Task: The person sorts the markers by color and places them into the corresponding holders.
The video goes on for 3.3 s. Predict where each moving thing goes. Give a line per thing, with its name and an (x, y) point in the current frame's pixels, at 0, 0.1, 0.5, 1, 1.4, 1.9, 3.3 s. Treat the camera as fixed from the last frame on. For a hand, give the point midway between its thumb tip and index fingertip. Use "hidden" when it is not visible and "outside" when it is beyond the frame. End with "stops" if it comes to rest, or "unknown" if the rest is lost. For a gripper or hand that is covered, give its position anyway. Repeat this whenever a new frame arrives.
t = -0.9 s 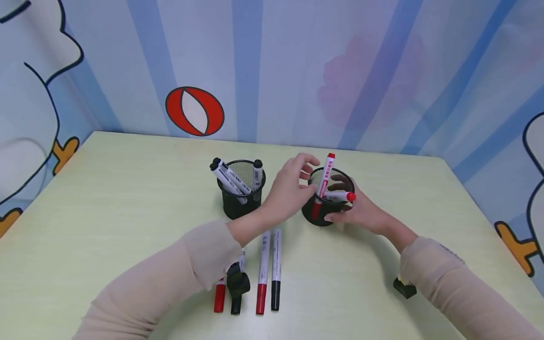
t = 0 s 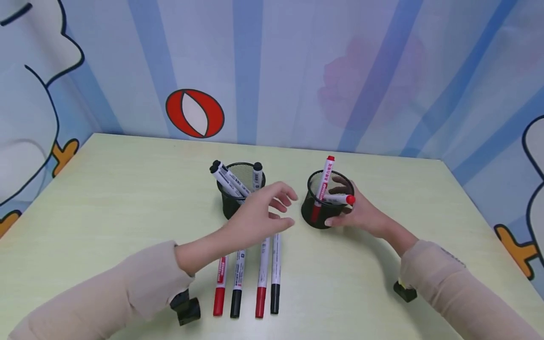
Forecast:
slim white marker with black cap: (275, 273) (275, 273) (275, 273) (275, 273) (275, 273) (275, 273) (289, 272)
left hand: (292, 206) (281, 204) (220, 172) (226, 182) (236, 187) stops
right hand: (325, 196) (328, 198) (341, 213) (323, 229) (303, 234) (282, 229) (277, 235)

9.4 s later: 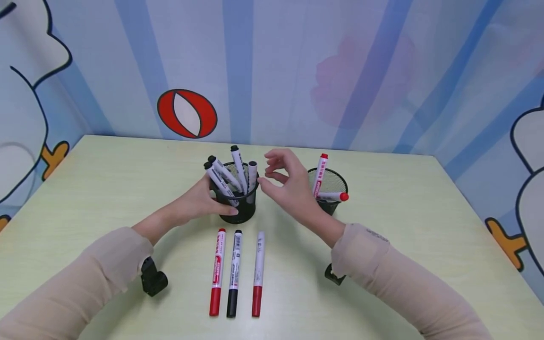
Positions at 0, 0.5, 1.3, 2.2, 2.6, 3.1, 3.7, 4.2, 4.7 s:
left hand: (235, 188) (234, 188) (219, 208) (254, 226) (264, 230) (264, 232) (267, 237) (272, 238) (277, 240)
right hand: (263, 169) (273, 167) (336, 152) (330, 186) (326, 190) (320, 192) stops

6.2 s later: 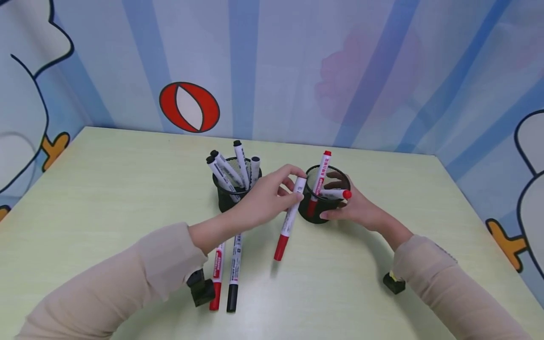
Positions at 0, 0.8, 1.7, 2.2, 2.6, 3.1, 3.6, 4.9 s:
slim white marker with red cap: (290, 219) (302, 199) (320, 171) (325, 162) (323, 164) (319, 171) (316, 176) (314, 184)
left hand: (301, 186) (312, 169) (327, 139) (331, 136) (330, 142) (324, 150) (322, 156) (317, 163)

